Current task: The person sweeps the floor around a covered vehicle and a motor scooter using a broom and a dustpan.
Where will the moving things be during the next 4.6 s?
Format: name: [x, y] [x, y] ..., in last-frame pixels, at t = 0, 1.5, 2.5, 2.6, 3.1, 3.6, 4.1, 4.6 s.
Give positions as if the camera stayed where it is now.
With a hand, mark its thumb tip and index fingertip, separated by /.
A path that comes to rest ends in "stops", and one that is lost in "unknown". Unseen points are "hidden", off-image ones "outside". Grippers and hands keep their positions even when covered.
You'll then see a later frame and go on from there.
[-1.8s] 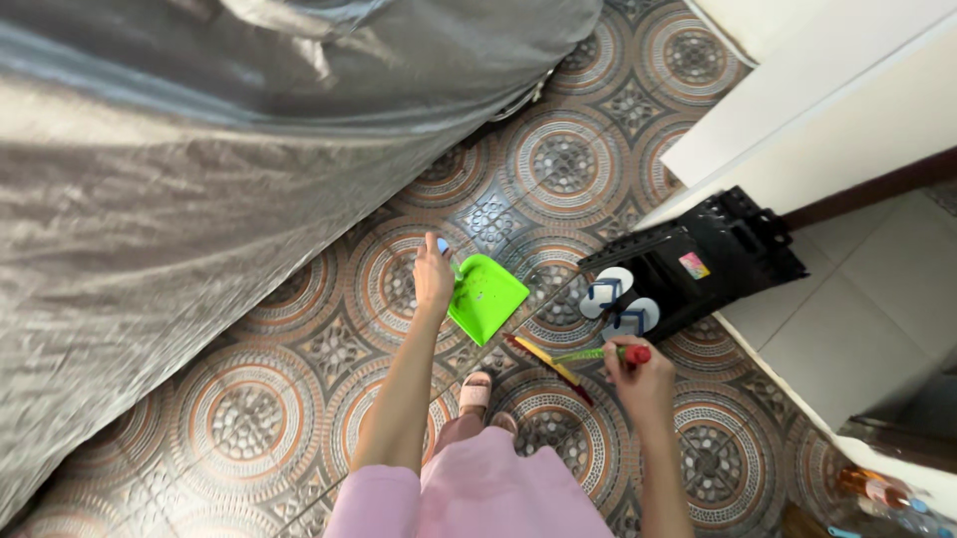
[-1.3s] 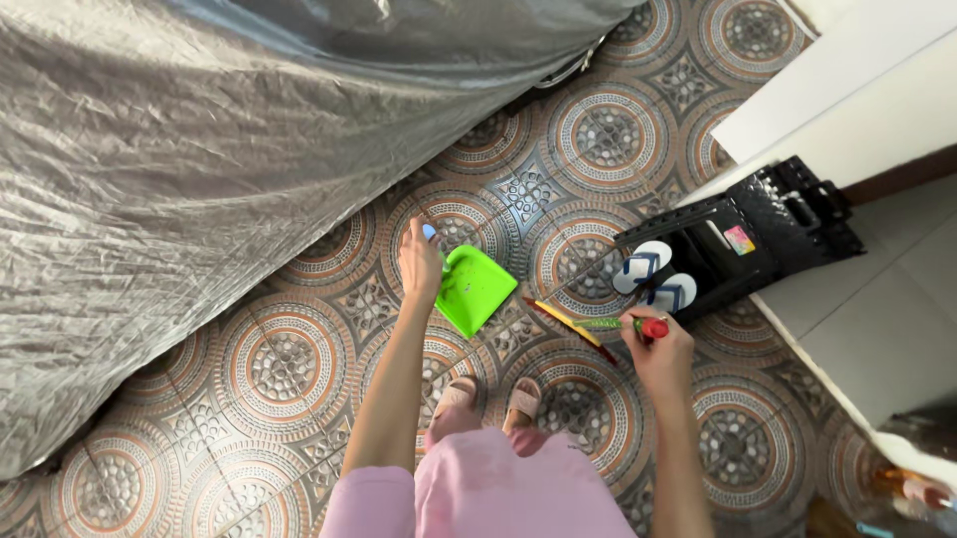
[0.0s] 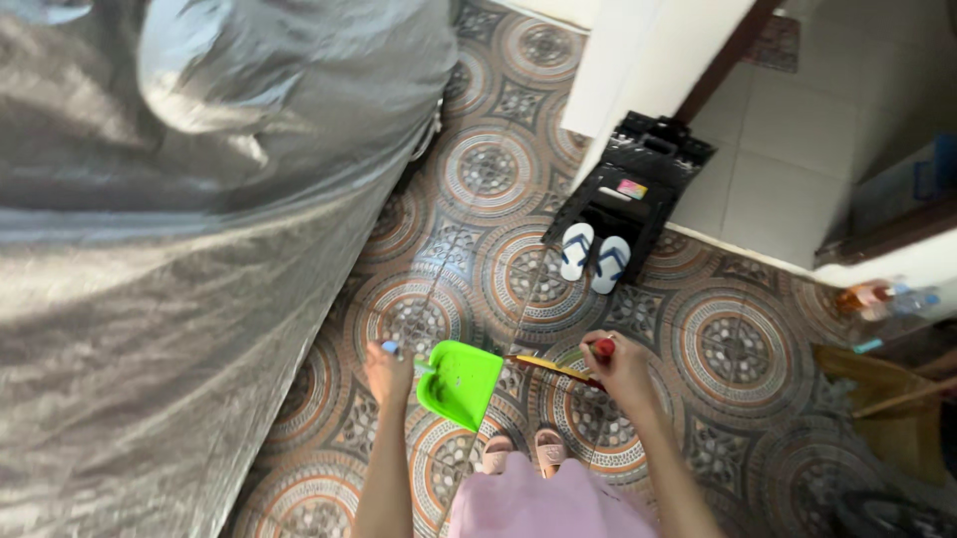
green-handled broom with red bristles: [576, 371] [875, 422] outside outside outside outside [935, 387] outside
green long-handled dustpan: [455, 381] [478, 377] stops
left hand: [407, 348]/[381, 340] [889, 451]/[896, 442] [940, 444]/[942, 446] [940, 456]/[954, 455] outside [899, 360]/[902, 369] [866, 354]/[871, 367] [919, 349]/[921, 357]
right hand: [583, 347]/[588, 341] [912, 451]/[925, 440] outside outside outside outside [867, 332]/[854, 353] [920, 340]/[898, 339]

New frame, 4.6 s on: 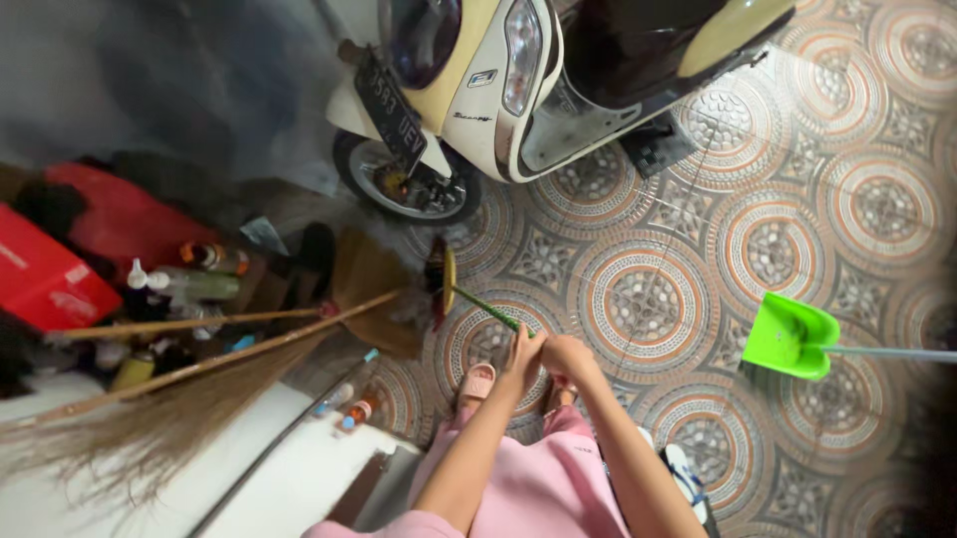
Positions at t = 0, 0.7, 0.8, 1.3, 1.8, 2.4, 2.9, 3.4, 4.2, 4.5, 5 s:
green-handled broom with red bristles: [487, 308] [580, 317] [587, 312] [514, 310] [573, 321] [590, 309] [493, 311] [580, 307] [546, 295] [572, 255] [616, 231]
left hand: [543, 346]/[538, 338] [605, 368]/[613, 364] [610, 366]/[620, 360] [538, 349]/[535, 327] [535, 347]/[534, 326] [541, 342]/[538, 320] [491, 330]/[490, 309] [506, 325]/[504, 304] [514, 289]/[512, 269] [537, 271]/[536, 250] [565, 265]/[564, 246]
right hand: [542, 356]/[549, 358] [590, 380]/[596, 384] [602, 374]/[607, 376] [559, 352]/[564, 362] [609, 365]/[614, 387] [635, 367]/[634, 359] [537, 344]/[540, 355] [614, 349]/[618, 369] [603, 315]/[614, 324] [623, 288]/[619, 292] [644, 283]/[644, 288]

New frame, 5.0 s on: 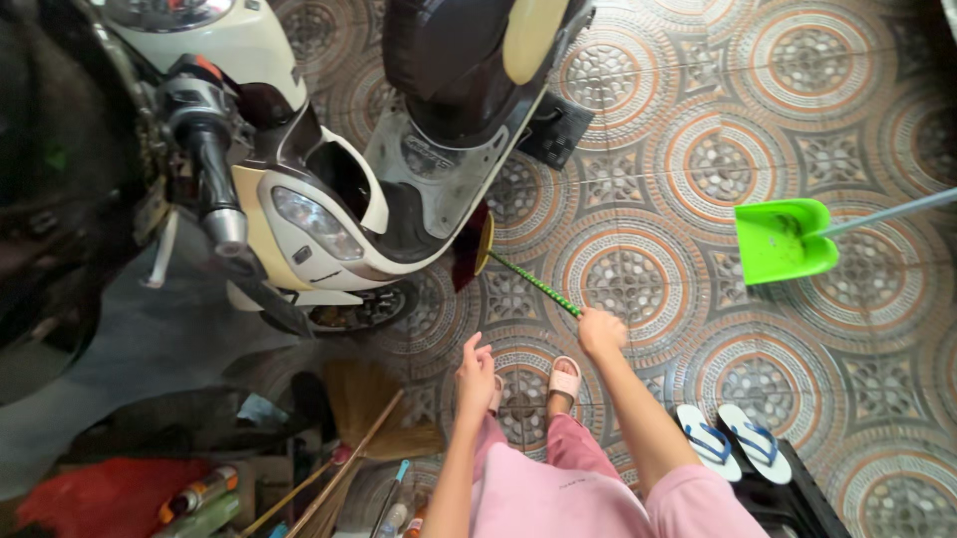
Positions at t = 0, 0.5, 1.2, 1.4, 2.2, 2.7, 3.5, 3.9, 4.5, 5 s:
green-handled broom with red bristles: [529, 278] [597, 307] [519, 340] [556, 343] [562, 330] [530, 352] [655, 324] [576, 309] [539, 330] [649, 327]
left hand: [485, 355]/[477, 335] [489, 329]/[486, 306] [476, 309]/[479, 288] [483, 307]/[486, 288] [522, 312]/[528, 292] [516, 325]/[520, 308] [527, 323]/[531, 303] [528, 317]/[533, 298] [514, 318]/[517, 300] [540, 319]/[542, 301]
right hand: [579, 317]/[584, 318] [636, 359]/[640, 367] [564, 387]/[570, 390] [611, 398]/[614, 400] [611, 384]/[621, 386] [587, 392]/[590, 393] [676, 385]/[680, 388] [631, 367]/[641, 374] [596, 373]/[597, 375] [711, 379]/[712, 381]

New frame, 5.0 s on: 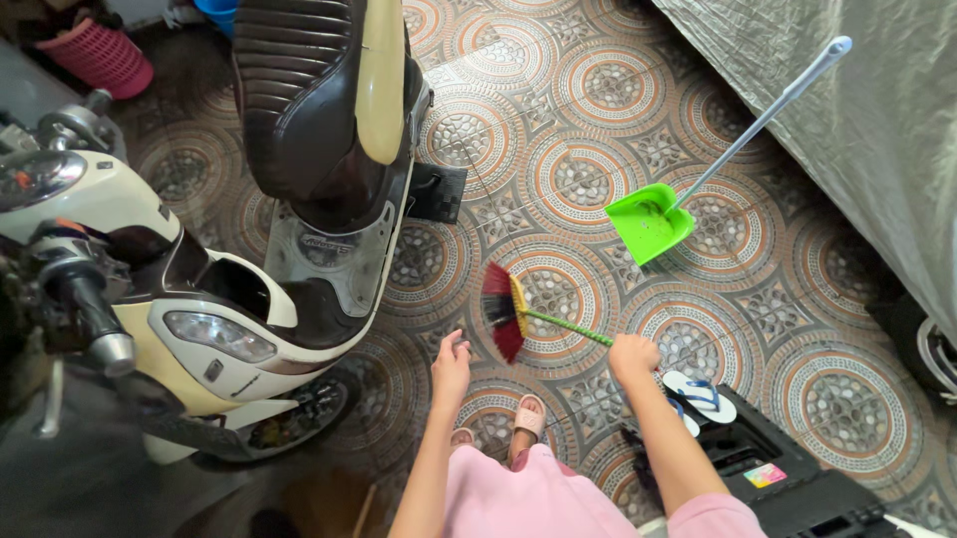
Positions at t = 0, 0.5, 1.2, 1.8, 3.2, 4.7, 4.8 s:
green-handled broom with red bristles: [559, 323] [597, 270] [439, 282] [465, 268] [469, 266] [556, 144] [551, 149]
left hand: [460, 347]/[458, 331] [449, 333]/[446, 318] [406, 277]/[404, 266] [404, 264]/[405, 255] [441, 243]/[443, 234] [508, 154]/[509, 149] [499, 144]/[501, 139]
right hand: [621, 346]/[624, 348] [631, 305]/[634, 310] [494, 285]/[511, 289] [515, 291]/[527, 297] [522, 279]/[530, 285] [597, 180]/[600, 194] [589, 187]/[590, 199]

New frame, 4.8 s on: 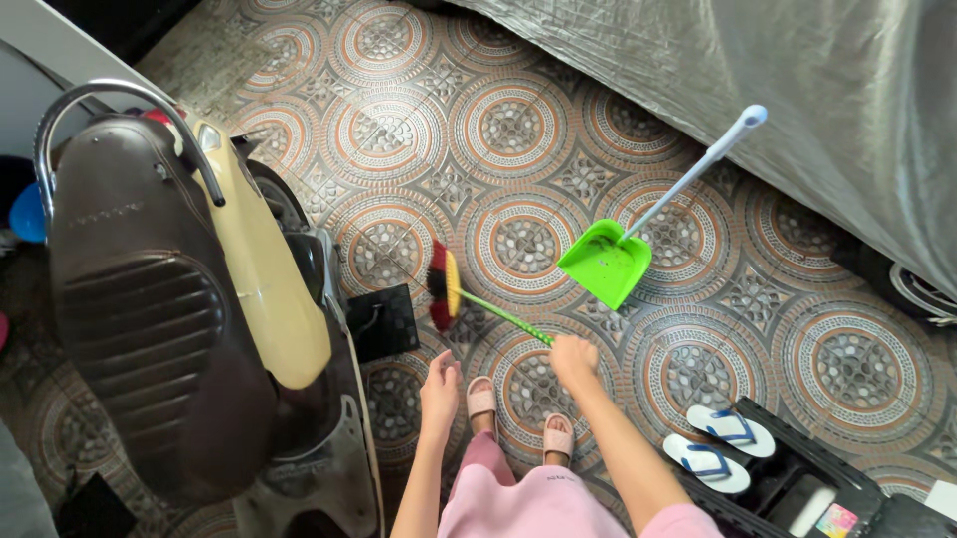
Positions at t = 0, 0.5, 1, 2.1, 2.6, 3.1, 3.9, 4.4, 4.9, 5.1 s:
green-handled broom with red bristles: [499, 312] [556, 320] [507, 281] [616, 356] [653, 327] [585, 360] [677, 332] [681, 351] [667, 341] [641, 362]
left hand: [449, 369]/[447, 353] [453, 335]/[453, 321] [450, 330]/[451, 316] [504, 345]/[506, 331] [524, 356]/[525, 340] [518, 375]/[517, 359] [558, 385]/[556, 367] [560, 393]/[559, 374] [564, 386]/[562, 370] [573, 383]/[570, 365]
right hand: [559, 346]/[564, 352] [608, 350]/[614, 353] [565, 312]/[575, 320] [685, 401]/[686, 404] [710, 382]/[713, 381] [656, 398]/[663, 407] [741, 389]/[738, 372] [746, 392]/[746, 395] [740, 390]/[742, 390] [719, 396]/[727, 403]

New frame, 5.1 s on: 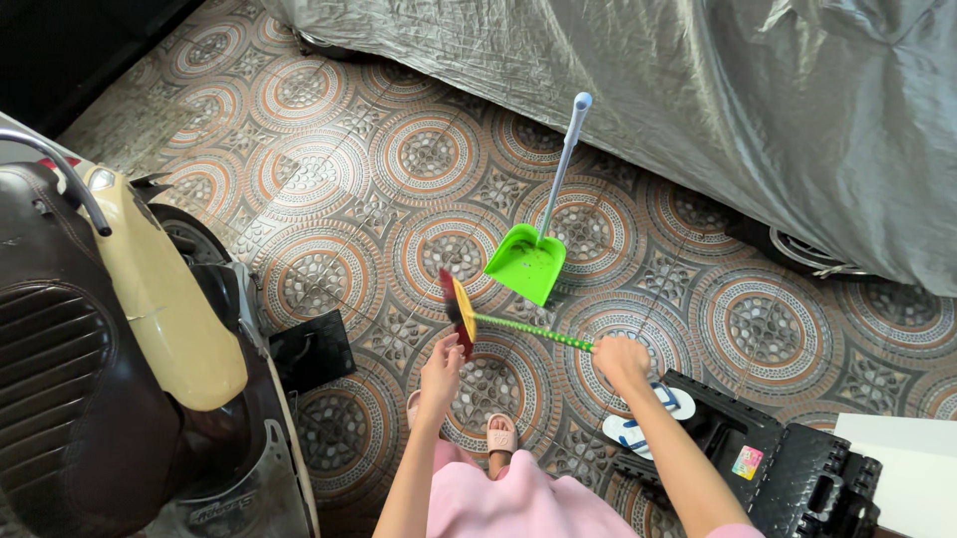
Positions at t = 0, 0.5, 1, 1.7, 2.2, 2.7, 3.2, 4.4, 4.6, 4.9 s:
green-handled broom with red bristles: [526, 327] [553, 288] [505, 315] [464, 269] [342, 314] [380, 294] [369, 303] [536, 277] [515, 294] [533, 307]
left hand: [455, 349]/[454, 336] [443, 351]/[441, 339] [438, 344]/[438, 333] [372, 325]/[374, 316] [319, 348]/[324, 340] [315, 339]/[320, 330] [331, 332]/[337, 322] [445, 299]/[450, 291] [455, 302]/[460, 294] [452, 302]/[457, 294]
right hand: [595, 345]/[606, 352] [603, 318]/[612, 322] [572, 338]/[579, 344] [518, 289]/[530, 292] [406, 315]/[419, 318] [427, 299]/[439, 301] [421, 316]/[436, 322] [583, 324]/[587, 328] [573, 326]/[581, 342] [590, 336]/[596, 345]

